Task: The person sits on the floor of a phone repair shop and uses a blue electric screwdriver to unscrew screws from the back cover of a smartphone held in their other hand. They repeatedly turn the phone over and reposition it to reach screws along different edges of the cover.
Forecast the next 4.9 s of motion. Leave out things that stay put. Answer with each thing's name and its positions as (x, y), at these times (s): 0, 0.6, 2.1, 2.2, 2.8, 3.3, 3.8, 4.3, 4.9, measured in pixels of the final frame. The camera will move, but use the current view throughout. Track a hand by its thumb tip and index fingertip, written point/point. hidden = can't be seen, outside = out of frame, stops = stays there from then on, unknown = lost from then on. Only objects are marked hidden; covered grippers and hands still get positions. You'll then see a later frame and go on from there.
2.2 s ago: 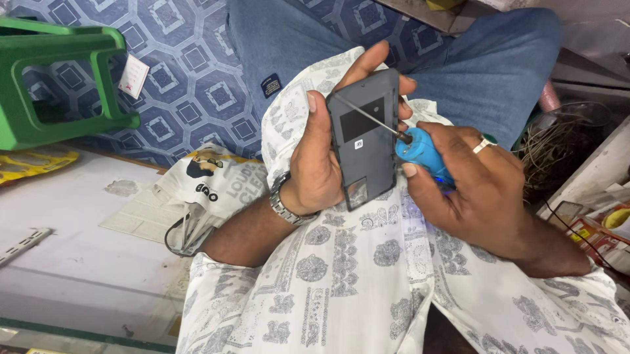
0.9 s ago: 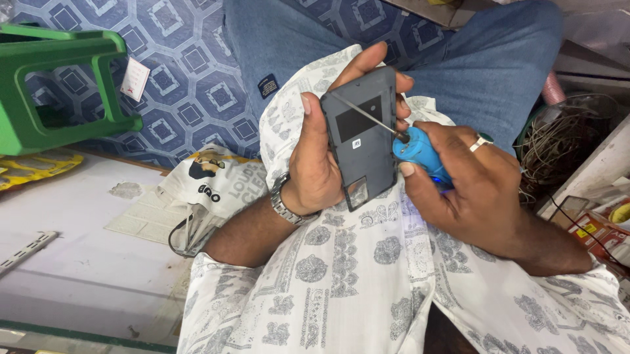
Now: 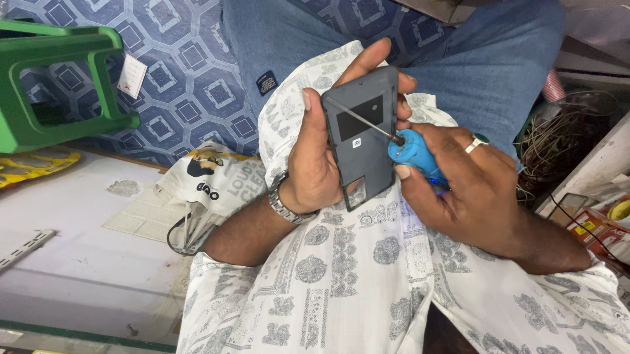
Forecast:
gray phone back cover: (361, 136) (359, 140) (356, 136) (356, 136) (354, 132) (350, 134) (349, 130) (349, 127) (350, 124)
left hand: (297, 93)/(375, 61) (294, 96)/(371, 65) (292, 93)/(371, 65) (293, 92)/(372, 64) (291, 85)/(371, 57) (289, 86)/(367, 61) (286, 81)/(365, 57) (284, 76)/(365, 52) (284, 73)/(366, 48)

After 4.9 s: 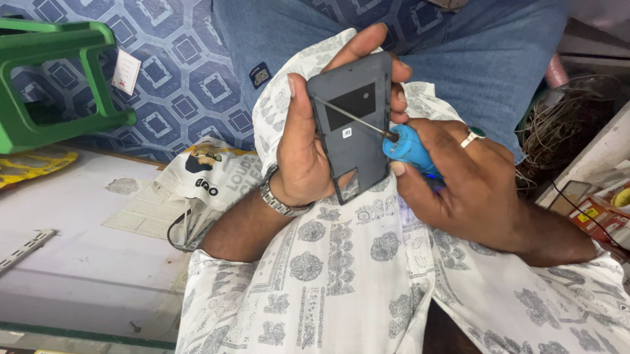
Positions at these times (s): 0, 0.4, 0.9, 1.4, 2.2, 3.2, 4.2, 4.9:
gray phone back cover: (352, 127) (353, 129) (343, 117) (350, 122) (352, 126) (379, 131) (382, 139) (385, 140)
blue electric screwdriver: (411, 149) (410, 150) (407, 160) (408, 152) (408, 153) (426, 167) (418, 153) (421, 160)
left hand: (284, 77)/(368, 48) (286, 80)/(370, 51) (269, 67)/(358, 35) (277, 73)/(366, 40) (280, 78)/(367, 45) (315, 82)/(398, 54) outside/(14, 3) (372, 130)/(366, 127)
right hand: (398, 163)/(406, 124) (396, 164)/(405, 124) (396, 176)/(401, 132) (394, 164)/(401, 127) (396, 166)/(405, 131) (447, 180)/(410, 148) (418, 162)/(395, 131) (424, 180)/(402, 142)

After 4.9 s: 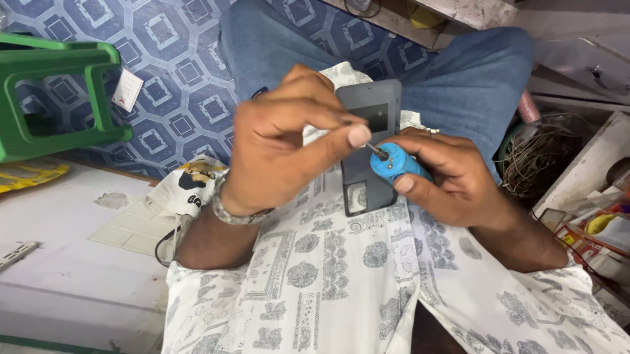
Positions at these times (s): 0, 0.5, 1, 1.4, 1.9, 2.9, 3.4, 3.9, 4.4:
gray phone back cover: (367, 148) (372, 149) (367, 160) (373, 159) (382, 137) (382, 137) (379, 143) stops
blue electric screwdriver: (398, 166) (404, 167) (399, 172) (402, 168) (404, 167) (402, 165) (403, 166) (404, 169) (416, 162)
left hand: (354, 134)/(349, 132) (331, 129)/(315, 59) (246, 68)/(244, 66) (376, 140)/(368, 137) (310, 87)/(313, 90) (360, 111)/(345, 123) (366, 132)/(364, 97) (368, 134)/(362, 127) (334, 84)/(355, 50)
right hand: (401, 183)/(382, 150) (413, 179)/(390, 155) (406, 181)/(385, 157) (404, 184)/(387, 152) (400, 181)/(393, 147) (399, 177)/(390, 145) (404, 181)/(391, 152) (407, 181)/(390, 154) (432, 163)/(401, 141)

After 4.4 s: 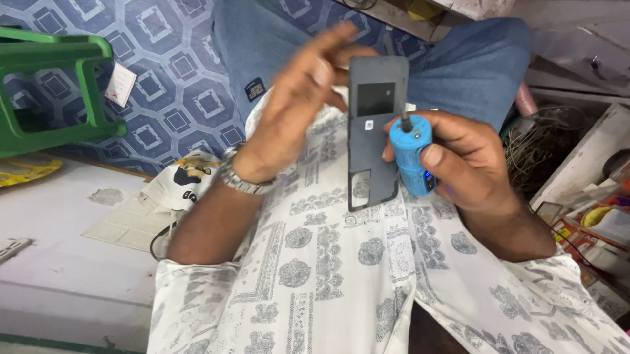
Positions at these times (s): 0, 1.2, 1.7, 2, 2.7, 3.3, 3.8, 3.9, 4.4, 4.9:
gray phone back cover: (375, 131) (373, 161) (353, 133) (356, 138) (360, 133) (361, 132) (360, 134) (360, 133) (359, 135) hidden
blue electric screwdriver: (412, 149) (439, 116) (446, 146) (420, 156) (422, 148) (417, 149) (417, 151) stops
left hand: (323, 65)/(347, 30) (378, 110)/(417, 91) (316, 92)/(361, 55) (308, 100)/(360, 58) (314, 107)/(363, 61) (312, 109)/(363, 60) stops
right hand: (430, 150)/(397, 128) (453, 136)/(421, 101) (434, 159)/(438, 117) (406, 167)/(416, 131) (409, 158)/(417, 121) (405, 159)/(409, 123) (404, 160)/(410, 123) (404, 162)/(410, 125) stops

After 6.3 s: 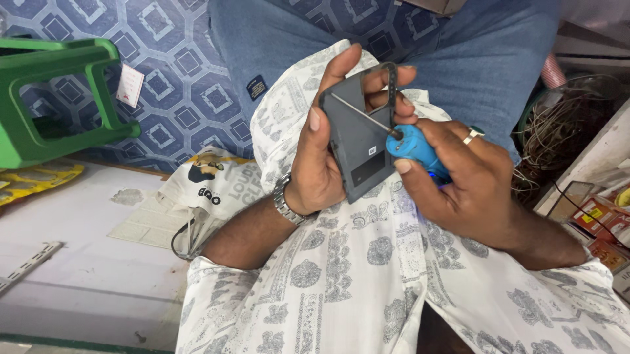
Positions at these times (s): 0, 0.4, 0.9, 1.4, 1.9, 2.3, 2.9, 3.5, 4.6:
gray phone back cover: (359, 133) (361, 135) (362, 133) (361, 130) (377, 130) (386, 128) (383, 134) (421, 116) (465, 98)
blue electric screwdriver: (413, 148) (411, 154) (411, 151) (410, 149) (419, 164) (414, 154) (411, 153) (436, 141) (473, 128)
left hand: (311, 111)/(356, 56) (309, 109)/(360, 57) (313, 107)/(364, 54) (311, 103)/(362, 50) (336, 91)/(381, 46) (375, 115)/(370, 110) (225, 54)/(244, 37) (358, 81)/(351, 75) (338, 26)/(337, 42)
right hand: (401, 160)/(411, 121) (399, 168)/(408, 130) (398, 163)/(413, 121) (399, 164)/(408, 124) (426, 171)/(392, 150) (419, 169)/(399, 149) (417, 176)/(402, 146) (439, 163)/(422, 133) (472, 153)/(451, 121)

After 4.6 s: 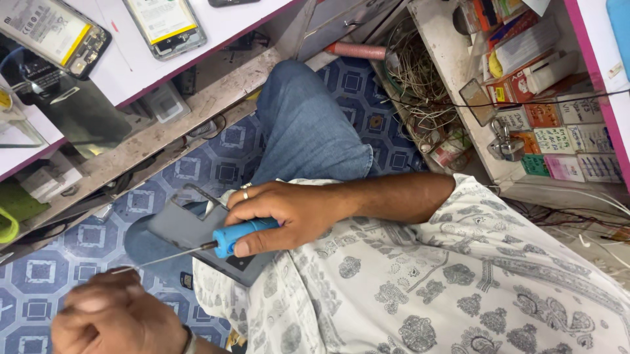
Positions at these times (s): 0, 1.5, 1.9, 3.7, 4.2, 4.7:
gray phone back cover: (210, 234) (210, 223) (213, 221) (216, 225) (216, 215) (205, 258)
blue electric screwdriver: (238, 236) (227, 233) (228, 231) (233, 233) (226, 233) (272, 202)
left hand: (100, 286)/(111, 291) (185, 243)/(203, 219) (186, 240)/(205, 218) (193, 241)/(210, 219) (210, 237)/(218, 221) (168, 278)/(173, 234)

